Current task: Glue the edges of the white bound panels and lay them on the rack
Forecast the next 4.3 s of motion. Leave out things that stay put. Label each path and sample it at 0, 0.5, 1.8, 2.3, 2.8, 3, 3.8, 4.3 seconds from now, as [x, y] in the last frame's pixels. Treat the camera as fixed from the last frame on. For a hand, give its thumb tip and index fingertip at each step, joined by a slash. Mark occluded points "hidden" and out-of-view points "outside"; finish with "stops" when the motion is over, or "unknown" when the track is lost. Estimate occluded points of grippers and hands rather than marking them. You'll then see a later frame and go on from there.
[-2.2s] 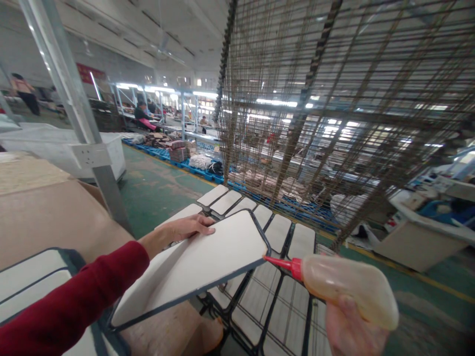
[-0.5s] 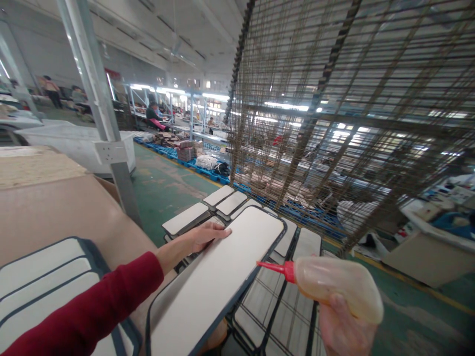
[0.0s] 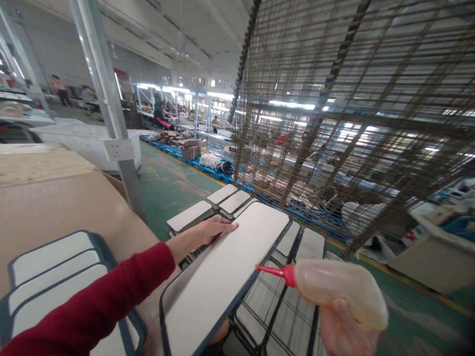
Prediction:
glue squeeze bottle with red nozzle: [336, 286] hidden [330, 300] [316, 306] [317, 231] [322, 237] [293, 270] [301, 278]
white panel with dark binding: [226, 269] [232, 266] [240, 248] [238, 240] [246, 253] [249, 251] [256, 251] [254, 259]
left hand: [241, 227]/[236, 234] [244, 222]/[241, 228] [250, 211]/[243, 215] [244, 206]/[237, 210] [254, 217]/[246, 222] [254, 224]/[250, 220] [259, 231]/[259, 226] [258, 235]/[259, 230]

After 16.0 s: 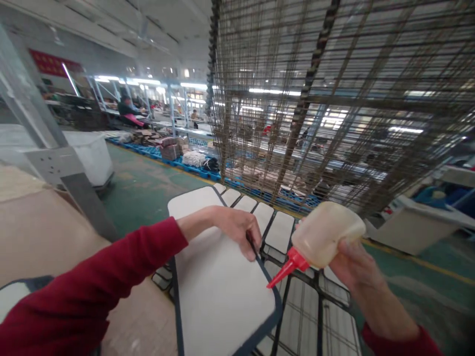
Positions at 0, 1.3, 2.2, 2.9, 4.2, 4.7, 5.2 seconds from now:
glue squeeze bottle with red nozzle: [325, 234] [354, 251] [369, 250] [357, 257] hidden hidden [352, 262]
white panel with dark binding: [219, 272] [218, 339] [205, 308] [198, 305] [181, 304] [182, 290] [198, 292]
left hand: [257, 270]/[252, 263] [273, 313]/[267, 291] [247, 256]/[236, 257] [237, 252]/[227, 256] [224, 244]/[217, 250] [214, 233]/[208, 240] [215, 229]/[211, 233]
right hand: [340, 236]/[323, 212] [387, 262]/[343, 218] [379, 257]/[373, 225] [366, 263]/[354, 228] unknown

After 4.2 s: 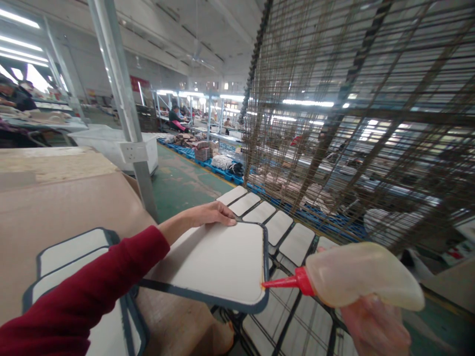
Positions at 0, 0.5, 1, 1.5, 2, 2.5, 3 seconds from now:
glue squeeze bottle with red nozzle: hidden hidden [359, 267] [343, 247] [331, 245] [328, 247] [331, 253]
white panel with dark binding: [204, 259] [205, 253] [215, 261] [220, 262] [219, 266] [222, 267] [226, 269]
left hand: [241, 225]/[234, 231] [234, 217]/[228, 223] [235, 215]/[231, 220] [234, 217]/[226, 220] [234, 219]/[226, 222] [236, 218]/[229, 221] [239, 216]/[234, 219]

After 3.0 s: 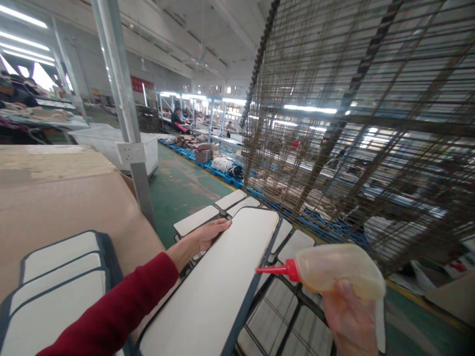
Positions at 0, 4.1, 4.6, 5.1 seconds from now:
glue squeeze bottle with red nozzle: [335, 269] [324, 297] [304, 292] [287, 277]
white panel with dark binding: [221, 281] [229, 235] [232, 227] [237, 220]
left hand: [237, 224]/[232, 227] [208, 212]/[213, 210] [205, 210]/[209, 207] [209, 220]/[211, 214]
right hand: [335, 274]/[347, 252] [310, 297]/[327, 289] [293, 293]/[318, 280] [304, 273]/[291, 265]

